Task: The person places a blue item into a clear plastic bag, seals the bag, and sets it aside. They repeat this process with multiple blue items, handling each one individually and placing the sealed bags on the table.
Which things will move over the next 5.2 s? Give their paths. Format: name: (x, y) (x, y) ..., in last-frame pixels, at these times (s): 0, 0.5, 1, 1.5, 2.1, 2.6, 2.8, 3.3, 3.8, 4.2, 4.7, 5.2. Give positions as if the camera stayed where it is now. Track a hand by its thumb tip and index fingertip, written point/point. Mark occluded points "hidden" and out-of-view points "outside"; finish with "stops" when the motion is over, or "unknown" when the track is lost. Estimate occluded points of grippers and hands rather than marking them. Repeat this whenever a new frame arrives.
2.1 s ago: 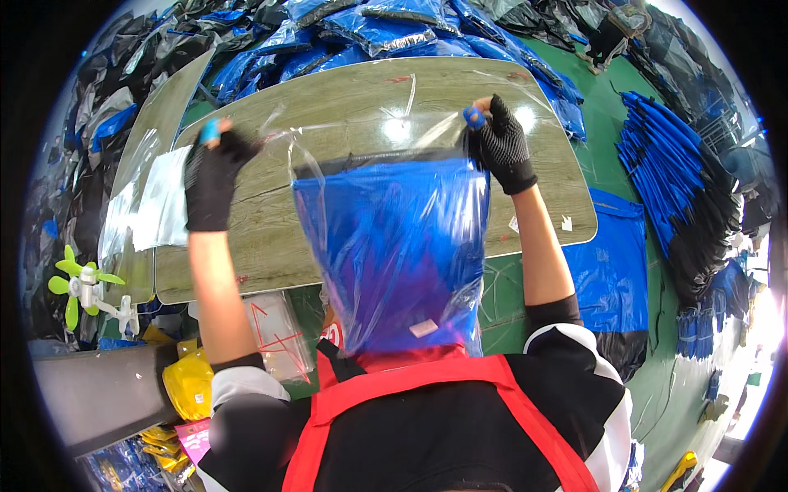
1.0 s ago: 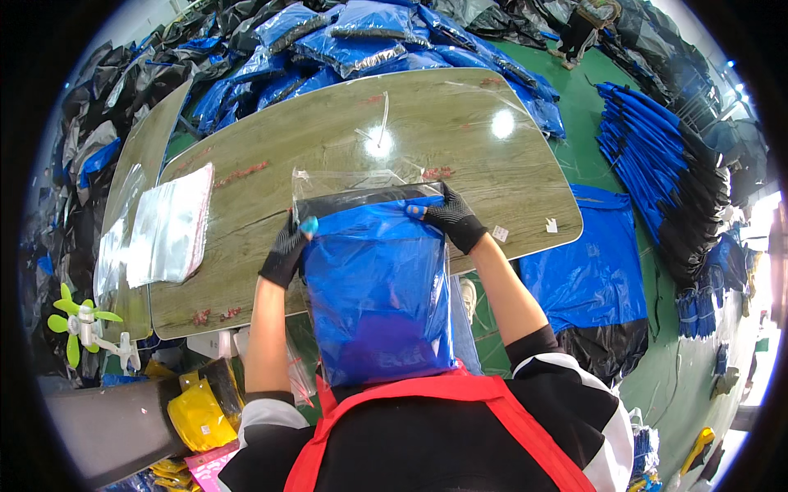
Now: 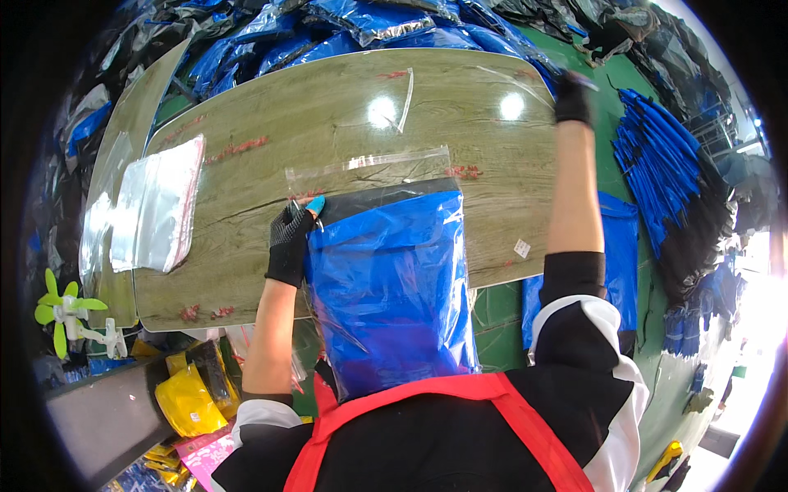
folded blue tarp bag in clear packaging: (389, 285) (389, 283) (385, 284) (394, 282) (384, 294) (387, 296) (385, 298) (383, 298) (370, 283) outside hidden hidden
blue and black tarp bag: (618, 258) (618, 258) (618, 258) (618, 258) (618, 258) (618, 258) (618, 258) (618, 258) (618, 258) (603, 270) (634, 259) (528, 246)
thin adhesive backing strip: hidden (354, 167) (352, 153) (413, 153) (454, 139) (454, 139) (454, 139) (454, 139) (454, 139) (454, 139) (454, 139) hidden
thin adhesive backing strip: (584, 84) (571, 187) (571, 187) (571, 187) (571, 187) (571, 187) (571, 187) (571, 187) (571, 187) (571, 187) (571, 187) hidden
left hand: (315, 200)/(319, 203) (298, 176)/(311, 179) (298, 179)/(314, 181) (321, 176)/(326, 159) (402, 227)/(405, 212) (347, 227)/(348, 207) (344, 231)/(345, 213) (287, 238)/(289, 230) (271, 209)/(275, 202) (369, 82)/(355, 66) (419, 158)/(409, 147) (354, 83)/(329, 110)
right hand: (541, 63)/(532, 66) (316, 179)/(312, 173) (343, 134)/(351, 133) (458, 158)/(456, 168) (446, 227)/(437, 210) (386, 199)/(379, 179) (389, 210)/(387, 204) (378, 218)/(384, 215) (500, 290)/(483, 288) (512, 267)/(522, 269) (626, 255)/(625, 258) (335, 432)/(306, 414)

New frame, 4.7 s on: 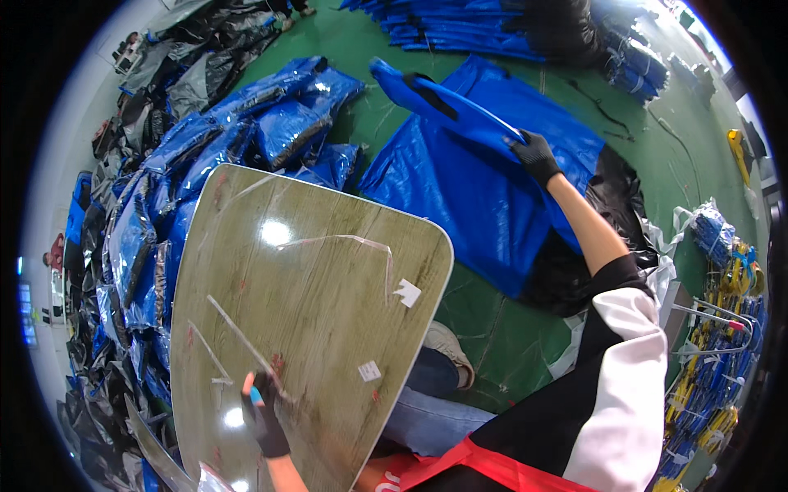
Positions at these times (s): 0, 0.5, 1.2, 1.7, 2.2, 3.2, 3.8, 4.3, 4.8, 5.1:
blue and black tarp bag: (499, 178) (320, 484) (347, 483) outside (271, 454) (291, 465) (279, 464) (274, 465) (238, 474) (276, 488)
left hand: (251, 398)/(249, 374) (182, 426)/(203, 420) (285, 489)/(258, 478) outside (290, 429)/(257, 416) (305, 372)/(271, 349) (339, 364)/(297, 336) (341, 372)/(304, 339) (315, 413)/(273, 399) (313, 426)/(276, 417)
right hand: (506, 139)/(510, 138) outside (544, 237)/(553, 228) (299, 262)/(308, 224) (266, 162)/(289, 162) (441, 292)/(433, 257) (353, 299)/(356, 268) (236, 377)/(224, 363) (104, 358)/(86, 349) (443, 391)/(434, 377)

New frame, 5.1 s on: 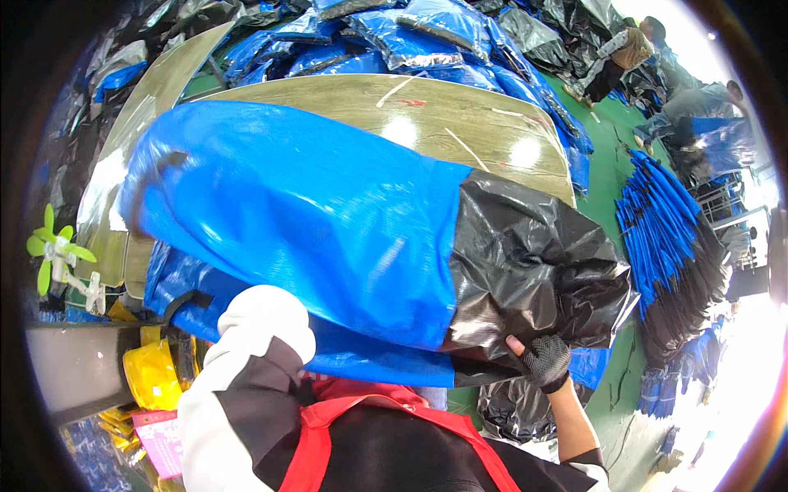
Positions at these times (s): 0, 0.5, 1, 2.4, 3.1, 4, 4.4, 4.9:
blue and black tarp bag: (382, 246) (353, 235) (384, 254) (445, 269) (475, 268) (455, 283) (462, 275) (445, 257)
left hand: (392, 255)/(388, 214) (397, 271)/(389, 234) (309, 407)/(331, 382) (401, 199)/(417, 159) (542, 278)/(564, 234) (545, 286)/(564, 261) (473, 259)/(489, 233) (502, 284)/(519, 267)
right hand: (518, 349)/(518, 338) (501, 341)/(489, 323) (514, 344)/(502, 335) (604, 279)/(612, 266) (609, 266)/(630, 265) (546, 344)/(547, 316) (548, 342)/(550, 332) (539, 236)/(544, 232)

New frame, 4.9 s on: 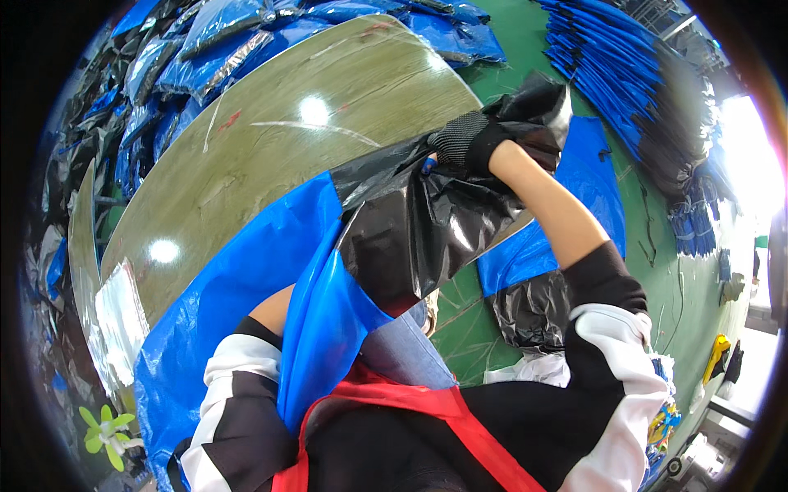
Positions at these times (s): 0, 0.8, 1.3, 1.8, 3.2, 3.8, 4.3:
blue and black tarp bag: (339, 252) (279, 311) (295, 291) (322, 280) (244, 299) (253, 312) (261, 312)
left hand: (419, 240)/(430, 209) (192, 427)/(184, 407) (160, 380)/(166, 387) (348, 285)/(333, 255) (345, 297)/(335, 256) (266, 308)/(247, 267) (203, 321)/(193, 299)
right hand: (435, 157)/(444, 146) (461, 137)/(460, 126) (482, 138)/(495, 135) (459, 148)/(482, 143) (328, 338)/(291, 335) (342, 297)/(332, 252) (271, 346)/(244, 302)

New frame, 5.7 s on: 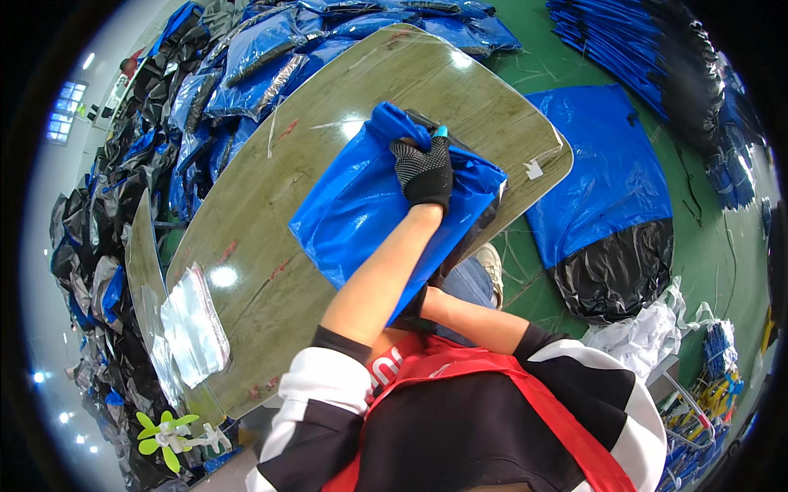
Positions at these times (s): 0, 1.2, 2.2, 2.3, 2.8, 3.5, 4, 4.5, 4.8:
blue and black tarp bag: (394, 209) (407, 221) (385, 264) (391, 262) (396, 279) (420, 255) (421, 231) (360, 318) (347, 359)
clear plastic bag: hidden hidden hidden hidden hidden (202, 310) (278, 291) (253, 283) (252, 285)
left hand: (440, 134)/(416, 141) (426, 140)/(416, 115) (368, 321)/(350, 316) (335, 309)/(315, 297) (360, 229)/(353, 195) (219, 307)/(218, 308) (308, 287)/(304, 286) (270, 303)/(267, 301) (286, 326)/(282, 321)
right hand: (382, 272)/(362, 271) (481, 184)/(468, 157) (446, 274)/(434, 233) (451, 272)/(437, 233) (452, 270)/(433, 234) (474, 258)/(466, 220) (484, 213)/(468, 177) (420, 321)/(413, 288) (364, 260)/(384, 253)

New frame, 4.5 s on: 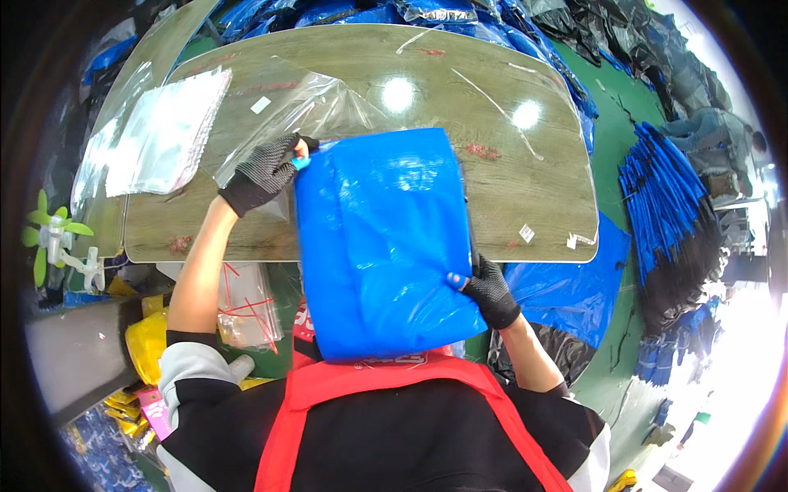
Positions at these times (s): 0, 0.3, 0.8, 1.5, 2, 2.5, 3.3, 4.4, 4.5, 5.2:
blue and black tarp bag: (387, 244) (337, 274) (339, 265) (353, 265) (372, 269) (393, 266) (388, 254) (390, 256) (389, 257) (398, 266)
clear plastic bag: (302, 129) (304, 129) (338, 111) (356, 120) (381, 127) (420, 144) (417, 126) (421, 130) (420, 131) (444, 138)
left hand: (299, 162)/(297, 157) (298, 195)/(300, 188) (301, 201)/(306, 175) (284, 174)/(291, 176) (316, 200)/(314, 193) (340, 246)/(318, 233) (331, 181)/(323, 181) (341, 204)/(309, 191) (341, 204)/(306, 195) (351, 139)/(357, 150)
right hand: (443, 284)/(442, 252) (429, 199)/(440, 207) (418, 162)/(409, 171) (432, 184)/(425, 179) (449, 195)/(435, 196) (451, 256)/(460, 249) (468, 225)/(456, 222) (467, 230)/(465, 227) (464, 230)/(463, 228) (467, 211)/(455, 214)

